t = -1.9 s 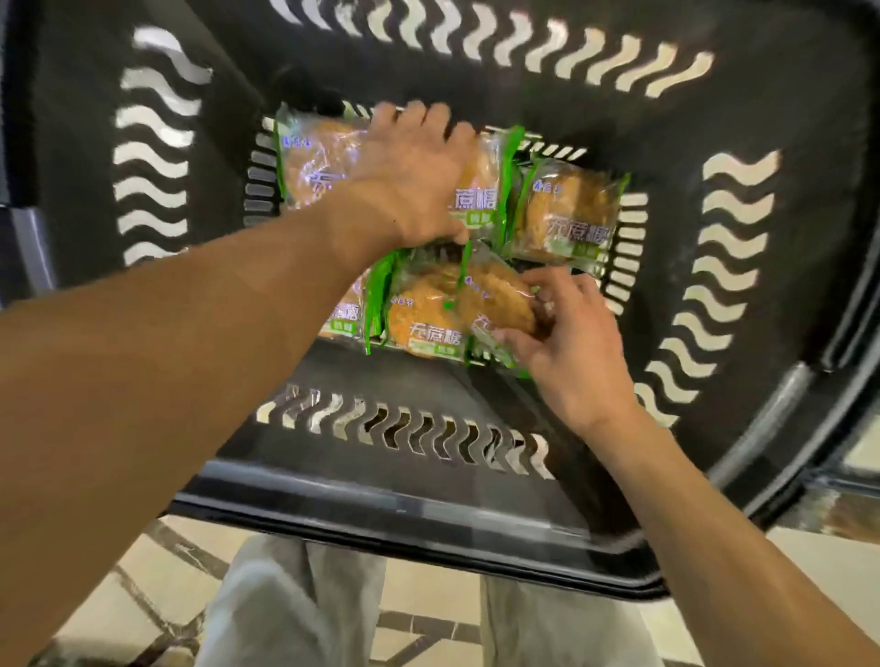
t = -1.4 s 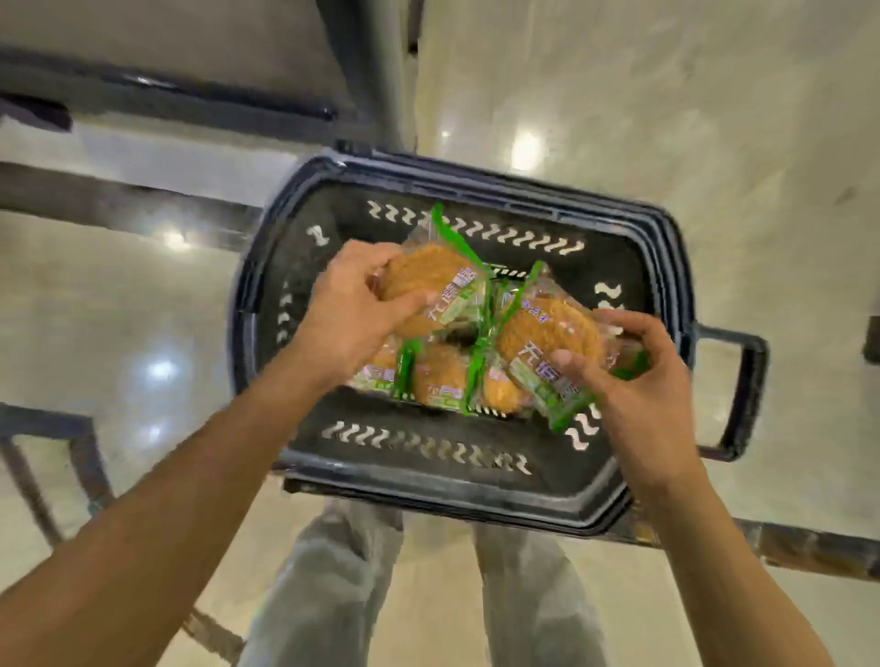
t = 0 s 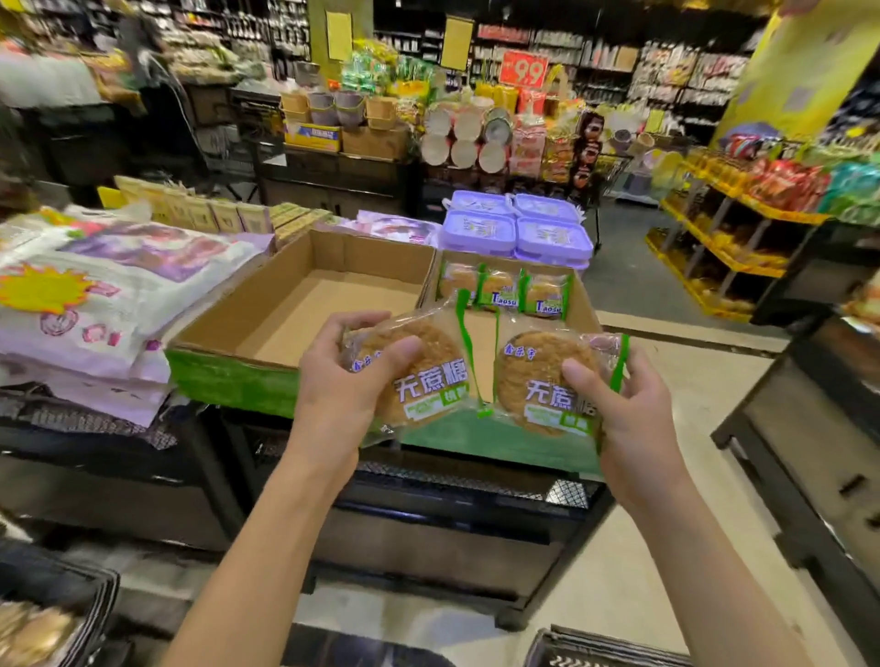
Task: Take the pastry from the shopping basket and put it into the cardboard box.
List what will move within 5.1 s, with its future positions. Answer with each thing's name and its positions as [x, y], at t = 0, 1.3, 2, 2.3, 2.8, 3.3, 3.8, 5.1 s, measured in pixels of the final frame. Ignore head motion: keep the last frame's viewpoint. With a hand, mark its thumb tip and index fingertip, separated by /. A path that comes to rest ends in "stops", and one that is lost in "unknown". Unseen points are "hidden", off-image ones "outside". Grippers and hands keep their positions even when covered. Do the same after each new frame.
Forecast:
round pastry in green-edged clear wrapper: [410, 371] [501, 295] stops
round pastry in green-edged clear wrapper: [550, 381] [542, 307] [542, 300] stops
left hand: [418, 343]/[390, 318] [505, 292]/[504, 281] [499, 324]/[507, 277] [544, 308]/[545, 278] [828, 607]/outside outside outside/[684, 638] outside
right hand: [562, 368]/[579, 345] [559, 319]/[554, 295] [553, 311]/[553, 284] [573, 318]/[588, 297] [862, 645]/outside outside outside outside

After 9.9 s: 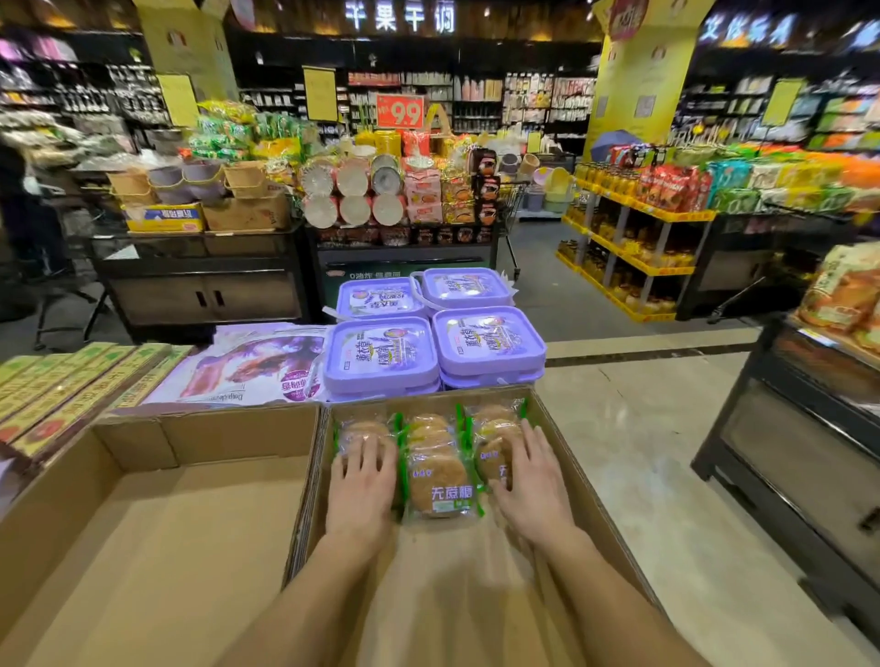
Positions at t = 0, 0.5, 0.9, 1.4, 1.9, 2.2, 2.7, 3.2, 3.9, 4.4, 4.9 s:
left hand: [373, 499]/[384, 436] outside/[574, 665] unknown
right hand: [494, 476]/[506, 428] outside unknown

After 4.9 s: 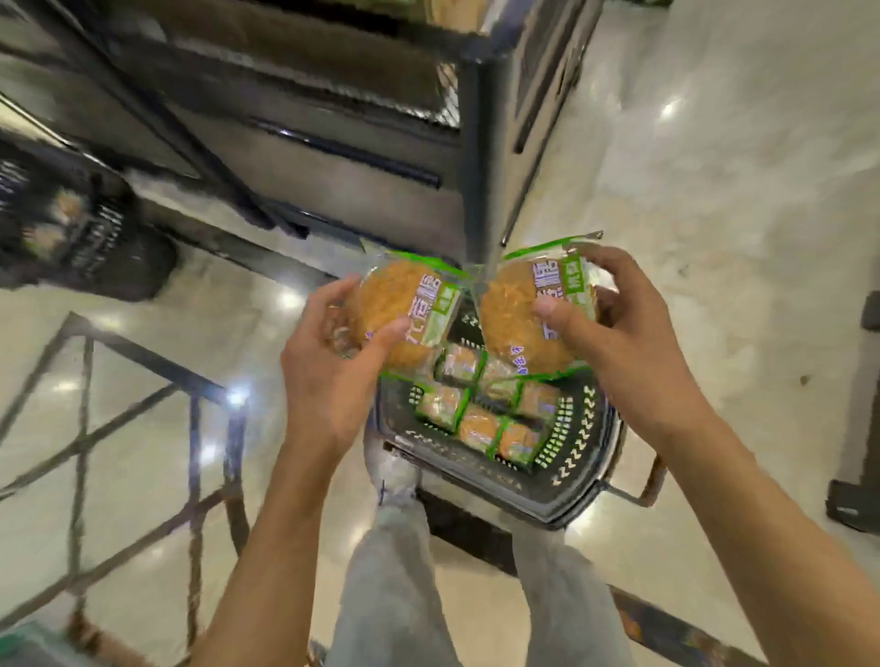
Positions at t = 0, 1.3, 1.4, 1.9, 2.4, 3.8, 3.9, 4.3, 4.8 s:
round pastry in green-edged clear wrapper: [399, 314] outside outside outside outside outside stops
round pastry in green-edged clear wrapper: [536, 314] outside outside outside outside stops
left hand: [412, 324]/[367, 281] outside outside outside outside outside outside outside outside
right hand: [540, 306]/[561, 259] outside outside outside outside outside outside outside outside

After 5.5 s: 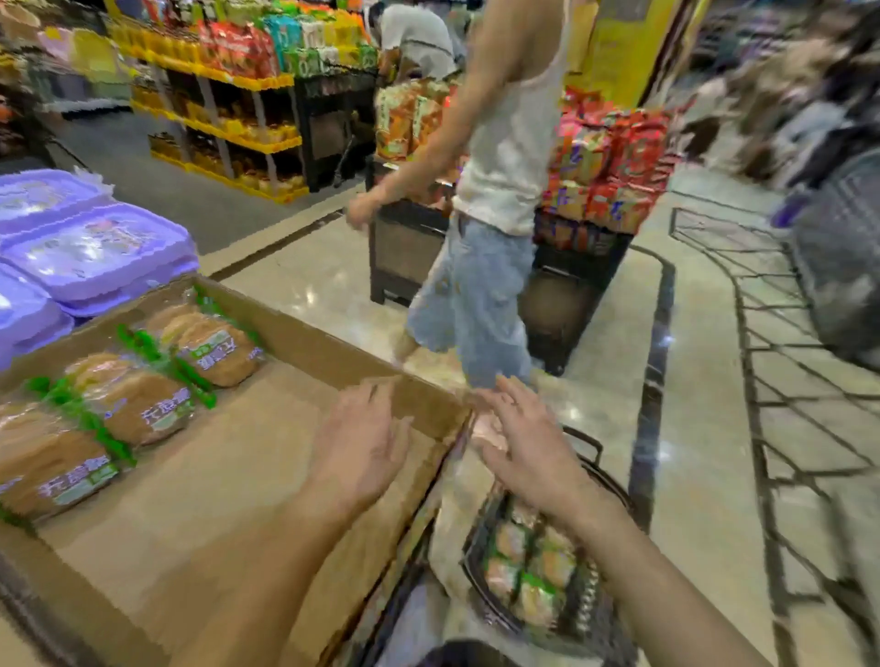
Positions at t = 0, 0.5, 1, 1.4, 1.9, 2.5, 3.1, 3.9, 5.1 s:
round pastry in green-edged clear wrapper: hidden hidden hidden hidden [513, 541] [513, 541] [513, 541] [512, 536] outside
round pastry in green-edged clear wrapper: hidden hidden [555, 570] [555, 570] [555, 570] [555, 570] [555, 568] [541, 511] [822, 566]
left hand: [407, 419]/[394, 395] [784, 574]/[742, 537] [730, 509]/[693, 494] [654, 459]/[627, 450] [583, 496]/[565, 498] [537, 567]/[518, 566] [537, 564]/[518, 558] [524, 540]/[495, 530] outside
right hand: [469, 435]/[478, 394] outside [824, 545]/[795, 520] [728, 458]/[702, 435] [608, 464]/[590, 457] [563, 570]/[540, 559] [566, 571]/[544, 567] [542, 511]/[533, 502] [819, 552]/[804, 527]

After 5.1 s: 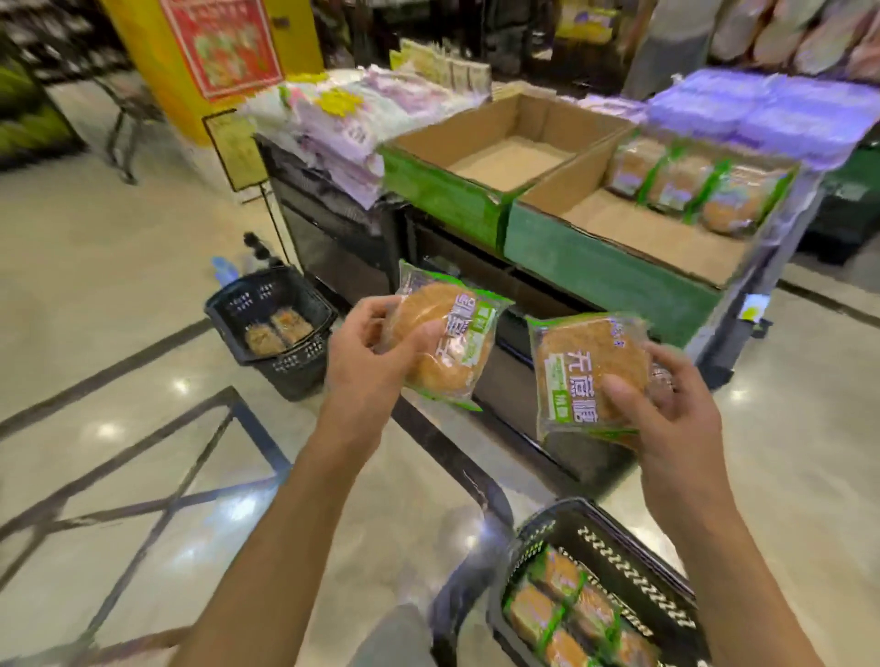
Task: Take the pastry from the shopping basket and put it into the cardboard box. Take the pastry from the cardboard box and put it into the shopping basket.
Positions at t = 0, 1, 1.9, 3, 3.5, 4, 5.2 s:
round pastry in green-edged clear wrapper: [443, 337] [584, 148] [631, 158] [626, 145] hidden hidden hidden
round pastry in green-edged clear wrapper: [591, 374] [682, 186] [667, 190] [666, 188] [666, 188] hidden hidden
left hand: [444, 324]/[419, 306] [588, 157]/[584, 141] [612, 169]/[636, 151] [641, 173]/[655, 137] [668, 287]/[717, 293] outside [678, 581]/[655, 563]
right hand: [603, 384]/[626, 351] [682, 190]/[713, 170] [673, 206]/[683, 180] [671, 192]/[711, 170] [661, 351]/[721, 389] outside outside

